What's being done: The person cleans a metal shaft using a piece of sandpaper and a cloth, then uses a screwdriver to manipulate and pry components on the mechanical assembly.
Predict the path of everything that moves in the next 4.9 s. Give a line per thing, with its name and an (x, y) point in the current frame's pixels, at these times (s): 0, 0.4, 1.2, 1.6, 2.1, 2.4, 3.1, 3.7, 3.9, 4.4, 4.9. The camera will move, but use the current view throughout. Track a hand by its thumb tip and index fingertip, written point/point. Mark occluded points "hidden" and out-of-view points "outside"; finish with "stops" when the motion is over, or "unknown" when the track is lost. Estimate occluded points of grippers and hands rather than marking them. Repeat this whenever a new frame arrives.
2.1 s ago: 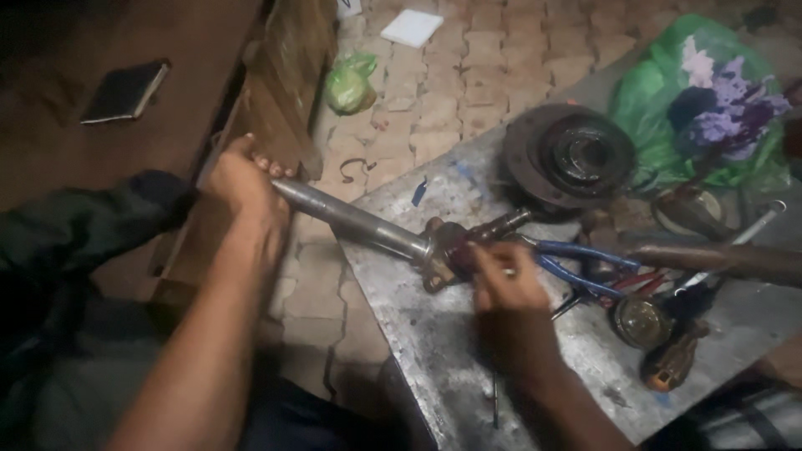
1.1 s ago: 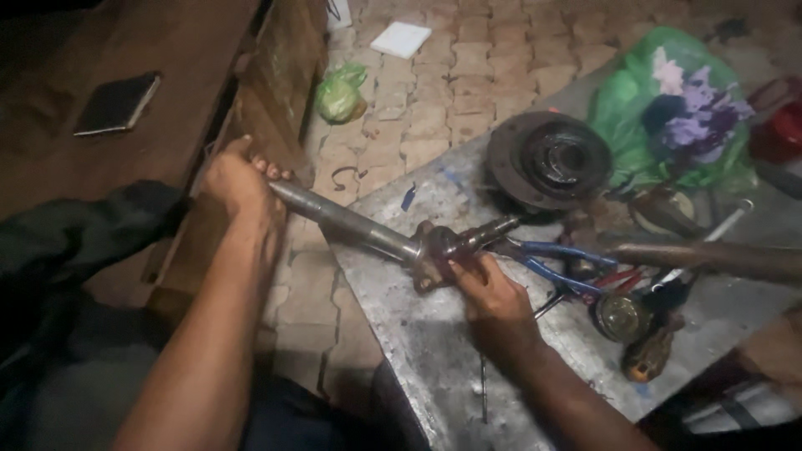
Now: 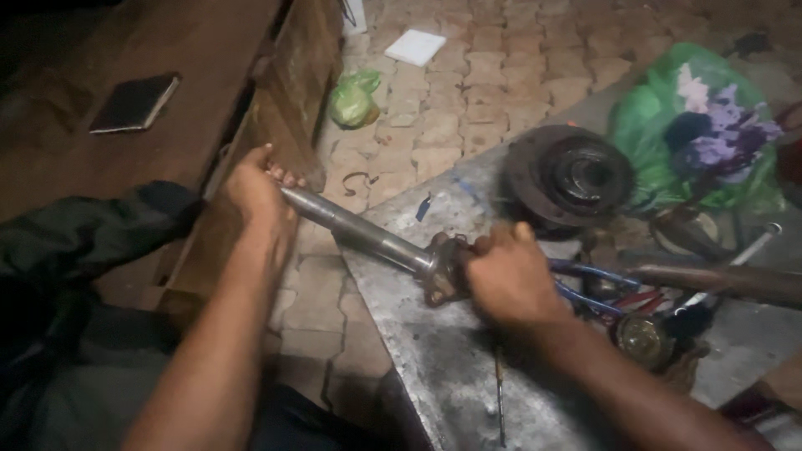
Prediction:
dark red sandpaper piece: (465, 257) hidden hidden hidden hidden hidden (477, 247) (478, 253) (487, 246) (512, 229) (541, 209)
right hand: (472, 279)/(474, 266) (473, 280)/(479, 276) (478, 282)/(483, 260) (484, 262)/(467, 235) (470, 278)/(483, 273) (490, 265)/(493, 257) (478, 275)/(496, 274) (486, 263)/(503, 250) (472, 273)/(488, 263) (493, 201)/(500, 199) (542, 220)/(566, 193)

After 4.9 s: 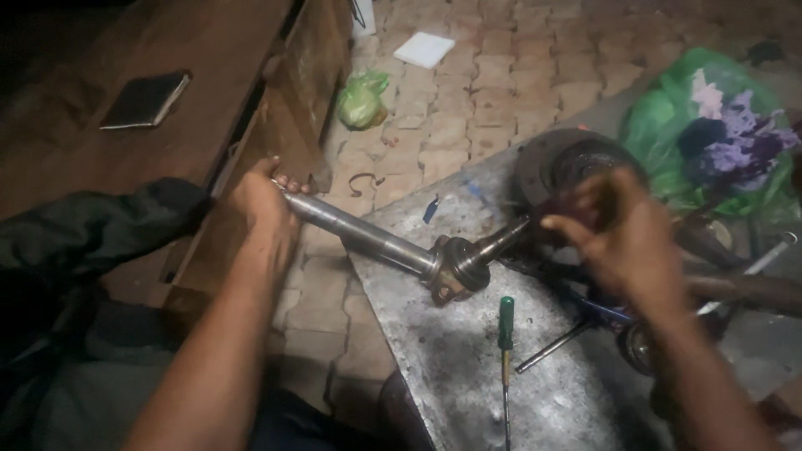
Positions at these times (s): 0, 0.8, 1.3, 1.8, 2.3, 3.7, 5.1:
metal shaft with flanged stub axle: (399, 249) (405, 247) (403, 250) (401, 249) (397, 247) (389, 263) (392, 266)
dark red sandpaper piece: (555, 214) hidden hidden (474, 260) (537, 259) (419, 317) (499, 317)
left hand: (275, 160)/(274, 162) (283, 142)/(282, 151) (286, 138)/(286, 143) (281, 145)/(280, 148) (273, 154)/(272, 164) (276, 141)/(276, 168) (261, 164)/(261, 184)
right hand: (556, 225)/(582, 198) (477, 248)/(475, 243) (490, 308)/(471, 260) (497, 315)/(483, 284) (546, 277)/(549, 258) (425, 325)/(416, 297) (492, 319)/(507, 328)

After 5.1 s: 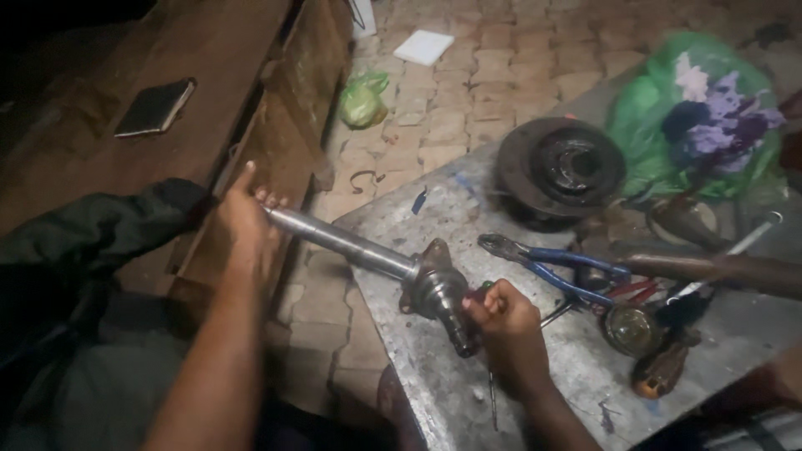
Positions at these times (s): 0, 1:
right hand: (469, 304)/(483, 311) (409, 307)/(417, 307)

